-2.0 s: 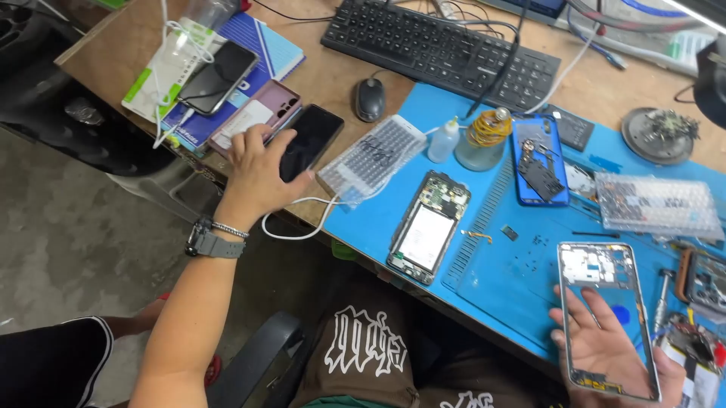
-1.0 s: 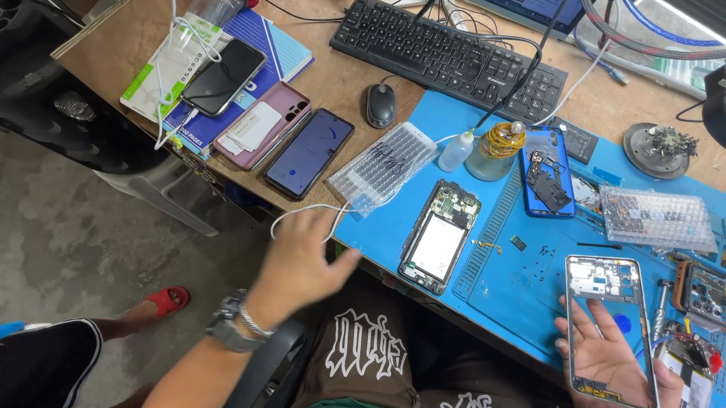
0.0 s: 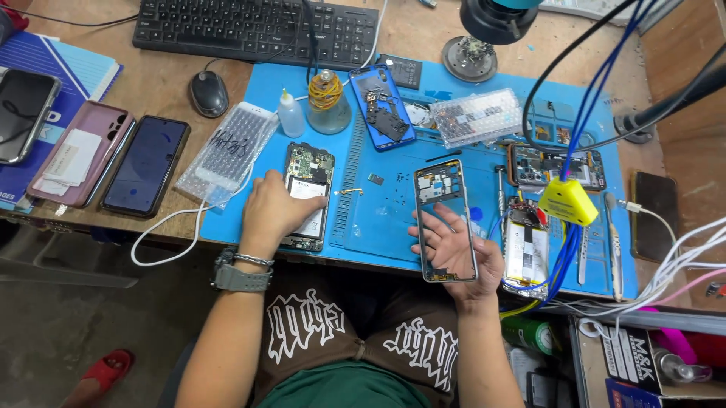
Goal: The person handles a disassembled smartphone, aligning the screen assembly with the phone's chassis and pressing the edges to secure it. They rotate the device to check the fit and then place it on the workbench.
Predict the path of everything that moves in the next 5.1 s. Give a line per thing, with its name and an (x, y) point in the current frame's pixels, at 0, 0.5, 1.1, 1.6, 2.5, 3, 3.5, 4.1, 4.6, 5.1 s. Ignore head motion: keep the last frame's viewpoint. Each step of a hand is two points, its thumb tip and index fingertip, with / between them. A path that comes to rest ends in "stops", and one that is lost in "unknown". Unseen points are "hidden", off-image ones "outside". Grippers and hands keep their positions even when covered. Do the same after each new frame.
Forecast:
opened phone body with battery and circuit board: (307, 195) (307, 195) (307, 195) (287, 196) (422, 227) (435, 219) (434, 220) (431, 215) (431, 214) (424, 212)
hollow grey phone chassis frame: (446, 221) (444, 220) (446, 219) (449, 217) (443, 221) (433, 215) (432, 218) (429, 212) (429, 212) (421, 211)
left hand: (328, 201)/(281, 186) (322, 195)/(283, 176) (335, 197)/(280, 177) (291, 188)/(293, 181) (395, 186)/(436, 184) (397, 182)/(422, 182) (406, 192)/(441, 193) (408, 196)/(430, 195) (413, 197)/(427, 201) (396, 186)/(421, 184)
right hand: (479, 245)/(434, 206) (477, 243)/(434, 206) (479, 241)/(435, 205) (483, 238)/(436, 204) (437, 248)/(466, 196) (427, 250)/(455, 195) (424, 257)/(452, 201) (413, 250)/(429, 209) (410, 258)/(410, 216) (432, 262)/(416, 240)

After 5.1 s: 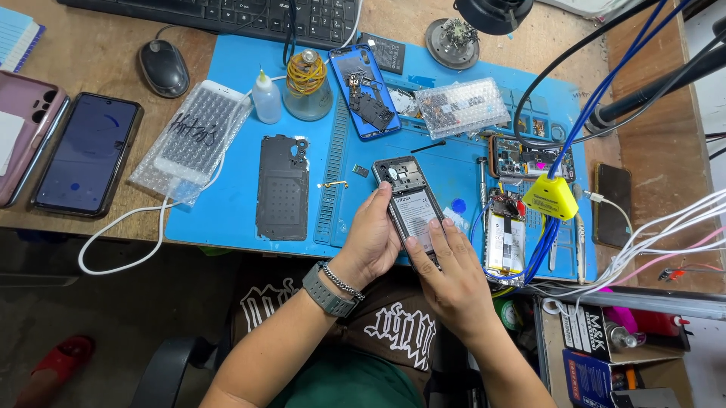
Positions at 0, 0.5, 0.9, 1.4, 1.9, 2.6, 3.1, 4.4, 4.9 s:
opened phone body with battery and circuit board: (413, 210) (418, 214) (417, 215) (417, 218) (414, 212) (434, 229) (423, 230) (408, 222) (399, 217)
hollow grey phone chassis frame: (413, 210) (418, 213) (417, 215) (417, 218) (414, 212) (434, 229) (423, 229) (408, 222) (403, 215)
left hand: (386, 183)/(410, 181) (393, 186)/(411, 184) (390, 187)/(411, 182) (391, 191)/(412, 186) (392, 189)/(412, 190) (397, 185)/(402, 171) (400, 188)/(407, 167) (398, 234)/(402, 181) (397, 233)/(400, 186)
right hand: (424, 262)/(409, 241) (407, 268)/(434, 223) (408, 269)/(433, 221) (402, 275)/(431, 225) (431, 270)/(419, 228) (446, 273)/(449, 230) (441, 277)/(441, 238) (429, 284)/(427, 264) (442, 275)/(437, 262)

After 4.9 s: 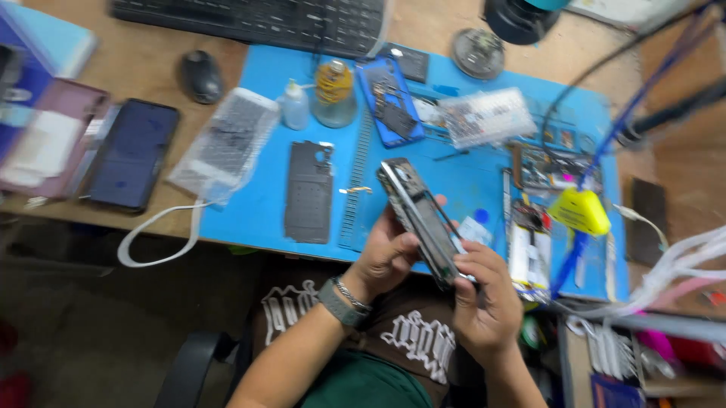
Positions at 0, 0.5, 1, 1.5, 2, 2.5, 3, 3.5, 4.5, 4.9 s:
opened phone body with battery and circuit board: (421, 222) (410, 219) (349, 244) (306, 258) (324, 256) (339, 252) (343, 242) (343, 243) (353, 253) (355, 251)
hollow grey phone chassis frame: (425, 220) (419, 196) (477, 215) (458, 213) stops
small gold flex cable: (356, 189) (356, 189) (356, 189) (356, 189) (347, 220) (337, 258) hidden hidden hidden hidden
left hand: (419, 238)/(423, 192) (404, 227)/(404, 187) (330, 262)/(349, 202) (273, 268)/(310, 219) (295, 254)/(325, 223) (323, 254)/(329, 230) (328, 253)/(332, 241) (330, 253)/(333, 251) (338, 268)/(348, 252) (340, 275)/(349, 248)
right hand: (464, 281)/(458, 268) (453, 252)/(452, 245) (462, 252)/(471, 248) (396, 213)/(396, 209) (360, 194)/(367, 196) (343, 258)/(340, 263) (340, 257)/(338, 265) (339, 262)/(338, 267) (346, 263)/(349, 271) (346, 267)/(353, 272)

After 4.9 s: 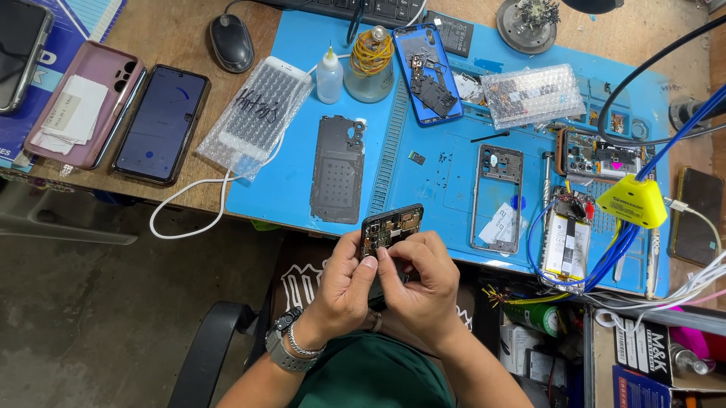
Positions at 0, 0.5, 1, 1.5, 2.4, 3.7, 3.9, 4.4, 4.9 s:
opened phone body with battery and circuit board: (390, 235) (393, 233) (398, 233) (409, 254) (428, 292) (392, 266) (387, 258) (391, 248) (418, 232)
small gold flex cable: hidden hidden hidden hidden hidden hidden hidden (368, 247) (397, 231)
left hand: (374, 259)/(383, 231) (377, 261)/(385, 234) (383, 261)/(394, 239) (386, 281)/(393, 253) (397, 313)/(412, 280) (375, 251)/(381, 235) (373, 237)/(374, 227) (363, 226)/(372, 216) (388, 208)/(399, 205)
right hand: (381, 251)/(388, 257) (388, 252)/(395, 258) (390, 253)/(395, 260) (399, 272)/(405, 272) (410, 305)/(428, 315) (446, 288)/(457, 291) (494, 241)/(502, 249) (479, 218)/(528, 202) (485, 233)/(531, 207)

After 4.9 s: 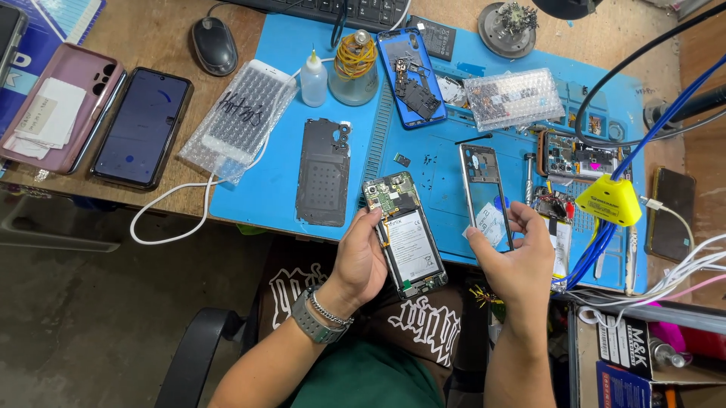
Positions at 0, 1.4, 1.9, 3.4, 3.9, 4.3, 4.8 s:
opened phone body with battery and circuit board: (405, 235) (395, 233) (400, 234) (409, 233) (406, 226) (413, 223) (416, 224)
hollow grey phone chassis frame: (487, 201) (455, 217) (437, 225) (431, 221) (427, 207) stops
left hand: (375, 211)/(386, 208) (381, 224)/(380, 222) (387, 209)/(406, 208) (402, 202)/(403, 203) (405, 200)/(402, 207) (406, 194)/(404, 204) (407, 194)/(408, 201)
right hand: (470, 235)/(514, 209) (451, 253)/(467, 222) (436, 260)/(451, 226) (432, 250)/(450, 217) (429, 236)/(450, 205) (429, 239)/(451, 206) (432, 242)/(453, 206)

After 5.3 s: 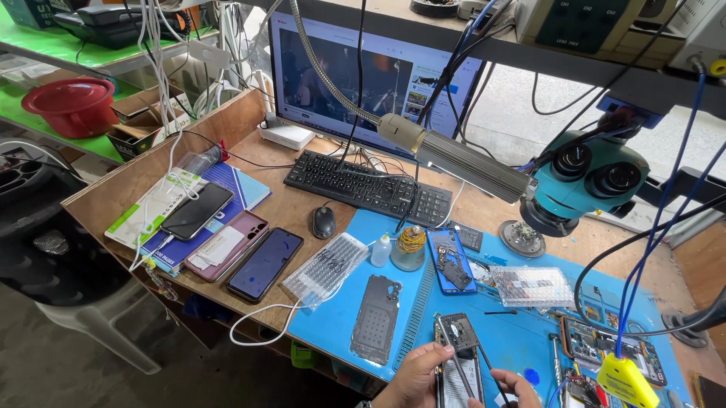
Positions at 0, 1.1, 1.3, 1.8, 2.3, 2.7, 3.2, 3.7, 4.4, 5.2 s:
opened phone body with battery and circuit board: (458, 368) (462, 366) (467, 367) (467, 363) (466, 362) (466, 363) (463, 363) (462, 357) (478, 352) (489, 358)
hollow grey phone chassis frame: (471, 364) (480, 367) (470, 363) (467, 362) (466, 361) (466, 362) (463, 362) (462, 357) (478, 352) (490, 353)
left hand: (451, 344)/(455, 350) (430, 334)/(458, 331) (432, 339)/(459, 334) (435, 340)/(463, 337) (438, 342)/(463, 337) (443, 342)/(459, 340) (441, 340)/(458, 342) (439, 329)/(448, 332) (448, 312)/(450, 304) (485, 359)/(489, 347)
right hand: (470, 400)/(491, 370) (475, 407)/(500, 380) (464, 401)/(492, 376) (455, 396)/(486, 374) (453, 397)/(484, 374) (451, 395)/(484, 374) (450, 401)/(483, 373) outside/(464, 369) (489, 395)/(484, 365) (504, 365)/(508, 350)

